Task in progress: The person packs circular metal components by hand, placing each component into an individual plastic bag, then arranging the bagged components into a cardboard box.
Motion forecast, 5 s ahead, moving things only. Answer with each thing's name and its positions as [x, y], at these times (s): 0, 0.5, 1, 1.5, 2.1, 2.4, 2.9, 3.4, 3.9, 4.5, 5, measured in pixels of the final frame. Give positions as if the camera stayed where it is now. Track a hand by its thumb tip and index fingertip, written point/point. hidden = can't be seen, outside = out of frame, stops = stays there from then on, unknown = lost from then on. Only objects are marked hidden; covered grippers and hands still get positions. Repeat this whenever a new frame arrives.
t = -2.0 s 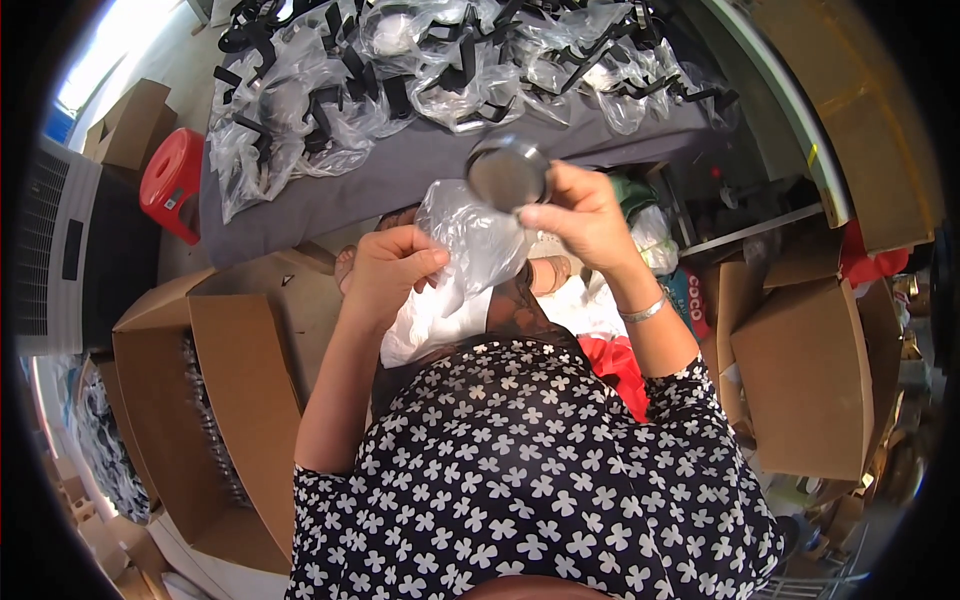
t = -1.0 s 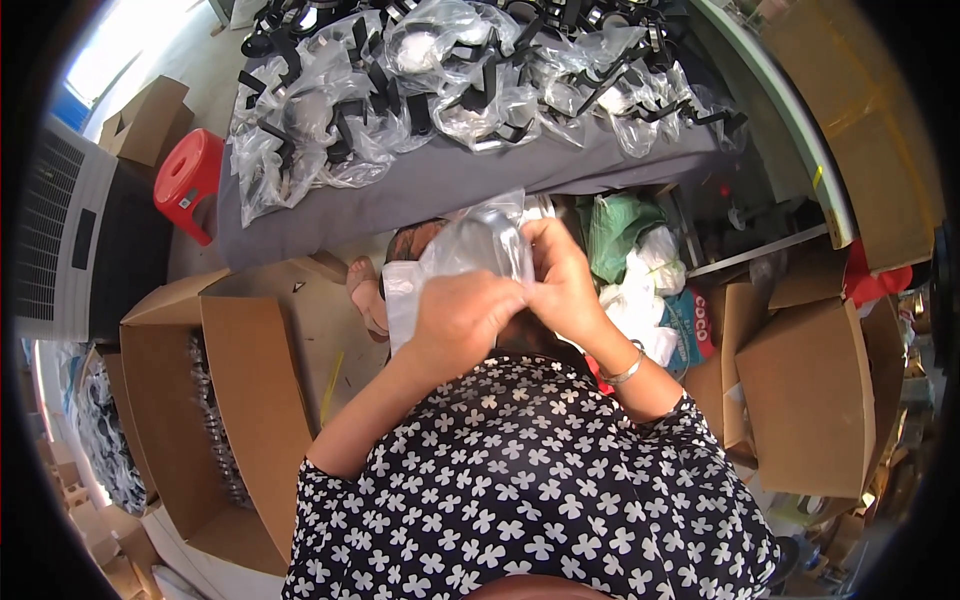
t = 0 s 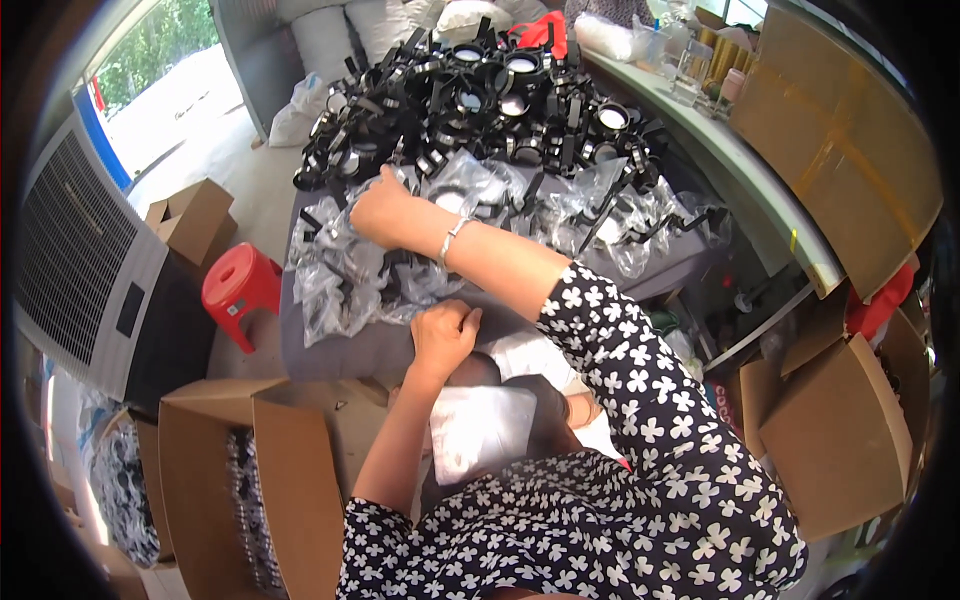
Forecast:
round metal component with black handle: [521, 64] [521, 65] [504, 28] [553, 403] [553, 460] [551, 450] [548, 410] [525, 409] [526, 393] [501, 421] [496, 402]
clear plastic bag: hidden hidden hidden hidden hidden hidden [498, 434] [494, 436] [495, 424] [492, 437] [501, 412]
left hand: [479, 314]/[467, 320] [475, 313]/[464, 325] [473, 311]/[461, 323] [480, 383]/[478, 383] [512, 441]/[504, 439] [511, 428]/[495, 432] [504, 431]/[494, 438] [479, 425]/[477, 435] [480, 412]/[468, 424] [470, 397]/[473, 397] [526, 464]/[532, 464]
right hand: [384, 228]/[380, 223] [492, 82]/[496, 77] [504, 44]/[508, 42] [568, 403]/[563, 398] [574, 488]/[567, 473] [572, 476]/[565, 463] [542, 447]/[541, 421] [528, 432]/[523, 422] [533, 424]/[521, 406] [516, 448]/[517, 438] [515, 424]/[500, 409]

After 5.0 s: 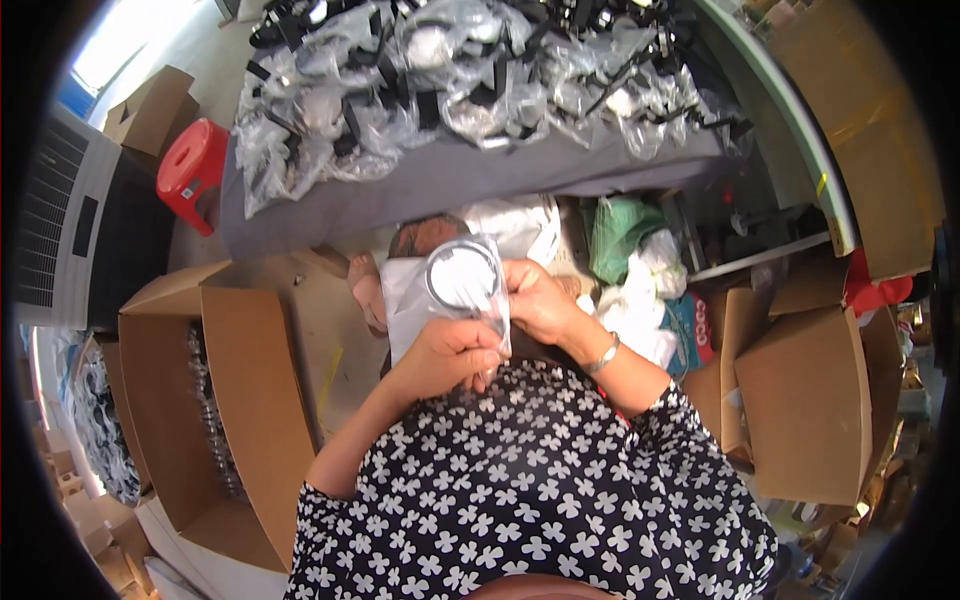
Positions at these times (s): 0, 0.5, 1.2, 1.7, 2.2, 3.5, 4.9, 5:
round metal component with black handle: [462, 276] [452, 247] hidden hidden hidden hidden hidden hidden
clear plastic bag: hidden hidden hidden [582, 246] [566, 245] [516, 234] [520, 159] [527, 165]
left hand: [494, 354]/[501, 355] [434, 268]/[438, 248] [476, 142]/[460, 153] [474, 142]/[463, 149] [474, 168]/[469, 169] [471, 242]/[487, 265] [476, 168]/[455, 170] [478, 168]/[457, 170]
right hand: [484, 304]/[467, 284] [473, 285]/[465, 274] [577, 50]/[578, 46] [569, 212]/[601, 207] [565, 211]/[565, 226] [546, 187]/[534, 176] [571, 36]/[578, 38] [568, 25]/[575, 27]

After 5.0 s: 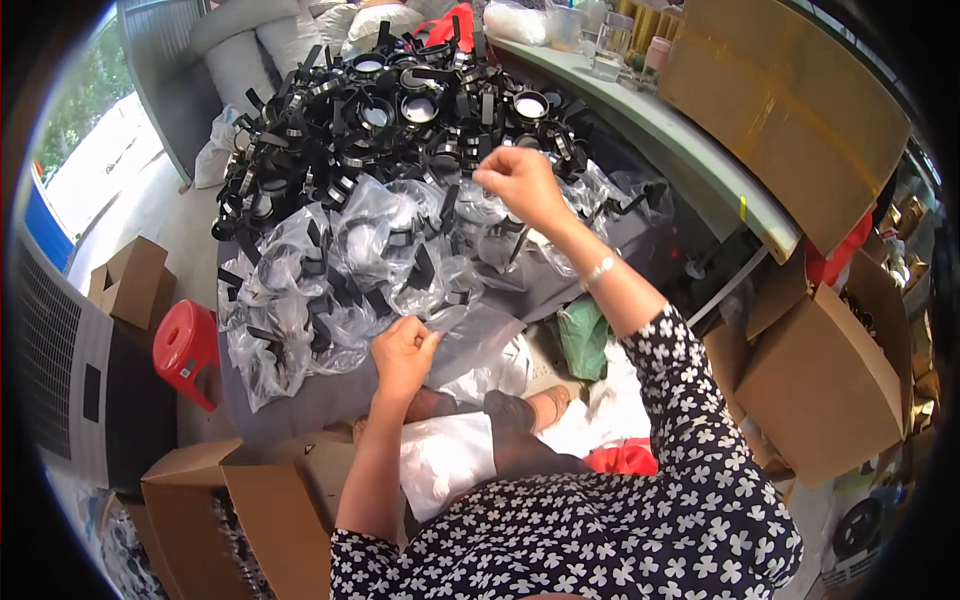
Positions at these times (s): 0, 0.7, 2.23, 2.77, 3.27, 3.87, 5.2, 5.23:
clear plastic bag: [477, 321] [473, 340] [478, 371] [452, 361] [462, 362] [462, 414] [487, 320] [487, 302]
round metal component with black handle: hidden [435, 157] [498, 436] [485, 414] [533, 385] [494, 378] [484, 292] [481, 274]
left hand: [437, 336]/[419, 343] [439, 338]/[422, 345] [446, 386]/[457, 383] [432, 368]/[442, 375] [422, 373]/[427, 386] [450, 388]/[449, 393] [446, 458]/[438, 458] [433, 456]/[426, 458]
right hand: [472, 181]/[479, 178] [423, 153]/[432, 153] [494, 409]/[476, 399] [484, 458]/[472, 404] [533, 430]/[519, 403] [501, 414]/[489, 386] [489, 337]/[483, 320] [491, 319]/[486, 299]

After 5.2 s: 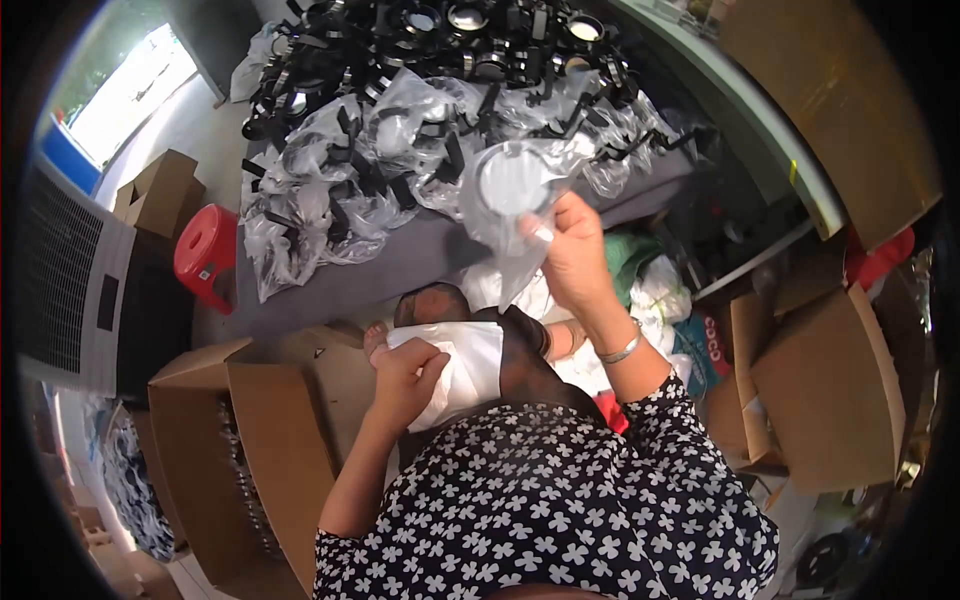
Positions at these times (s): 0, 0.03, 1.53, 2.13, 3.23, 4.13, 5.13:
clear plastic bag: [513, 210] [515, 190] hidden hidden hidden hidden hidden
round metal component with black handle: [513, 180] [512, 161] hidden hidden hidden hidden hidden
stack of flat plastic bags: [454, 369] [454, 369] [462, 355] [517, 355] [510, 306] hidden hidden
left hand: [450, 360]/[442, 360] [438, 357]/[430, 359] [430, 361]/[423, 322] [476, 349]/[475, 331] [383, 233]/[379, 240] [426, 202]/[416, 201] [311, 371]/[317, 375]
right hand: [513, 227]/[508, 210] [517, 207]/[514, 188] [571, 298]/[496, 294] [551, 360]/[545, 340] [528, 287]/[540, 283] [474, 326]/[468, 339] [415, 377]/[407, 361]

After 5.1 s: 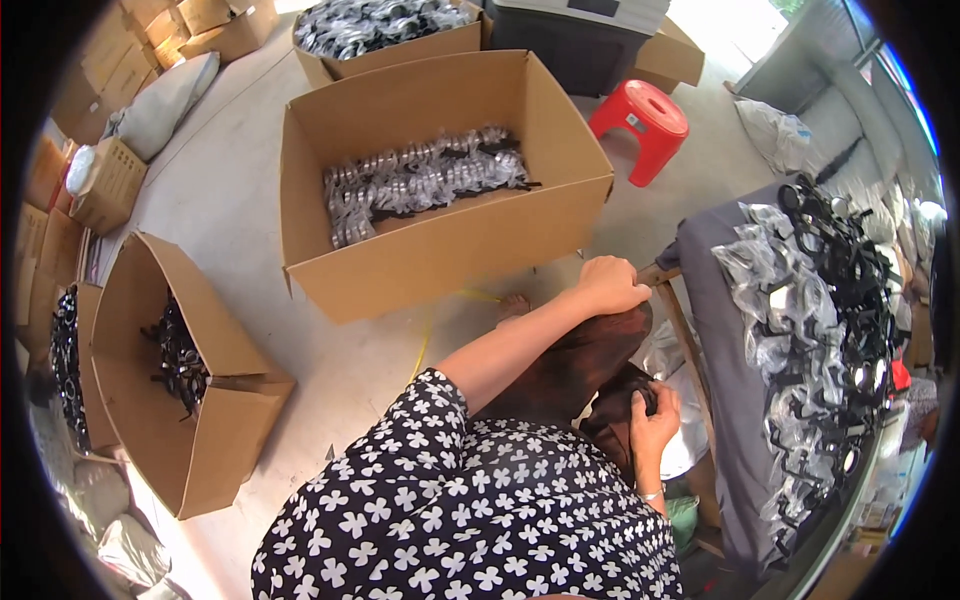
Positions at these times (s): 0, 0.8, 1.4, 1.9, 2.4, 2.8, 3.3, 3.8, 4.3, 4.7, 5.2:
bunch of bagged metal components: [750, 270] [750, 270] [742, 255] [712, 272] [719, 273] [720, 268] [722, 265] [723, 260] [730, 264] stops
left hand: [643, 294]/[626, 292] [597, 223]/[596, 220] [691, 255]/[703, 239] [715, 264]/[730, 248] [723, 261]/[745, 225] [719, 256]/[737, 215] [717, 251]/[738, 231] [717, 249]/[745, 217] [724, 254]/[741, 231] unknown
right hand: [638, 395]/[650, 387] [623, 318]/[632, 313] [732, 283]/[735, 284] [742, 259]/[744, 252] [725, 252]/[727, 244] [724, 241]/[725, 245] [756, 326]/[761, 326] [735, 240]/[738, 247] [765, 267]/[767, 264] [762, 303]/[763, 299] [773, 295]/[777, 292]

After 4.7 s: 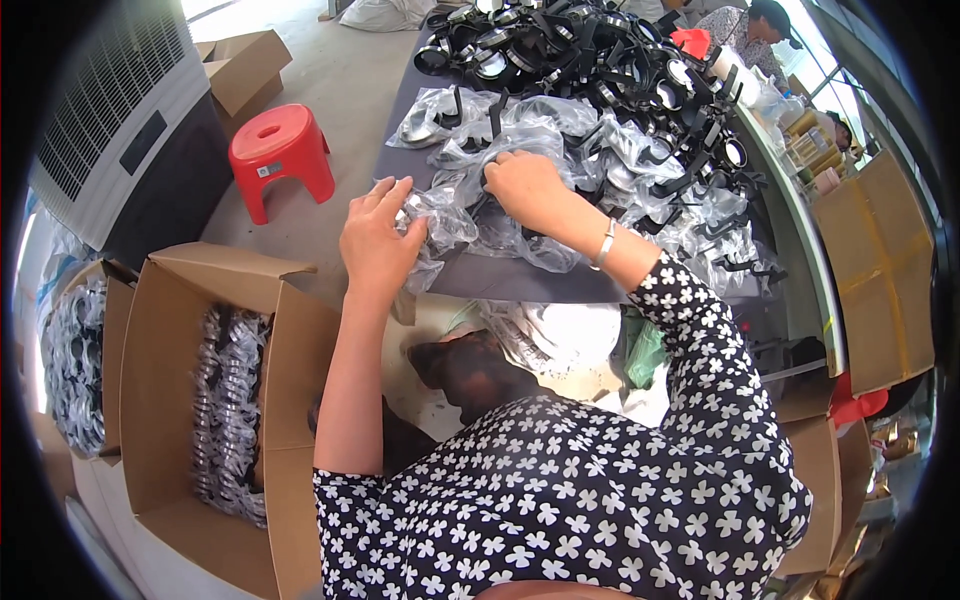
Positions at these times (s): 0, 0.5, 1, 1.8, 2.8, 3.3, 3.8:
right hand: [505, 187]/[503, 182] [507, 170]/[507, 162] [428, 187]/[434, 194] [480, 199]/[477, 199] [457, 205]/[456, 196] [470, 194]/[473, 184] [445, 187]/[443, 191]

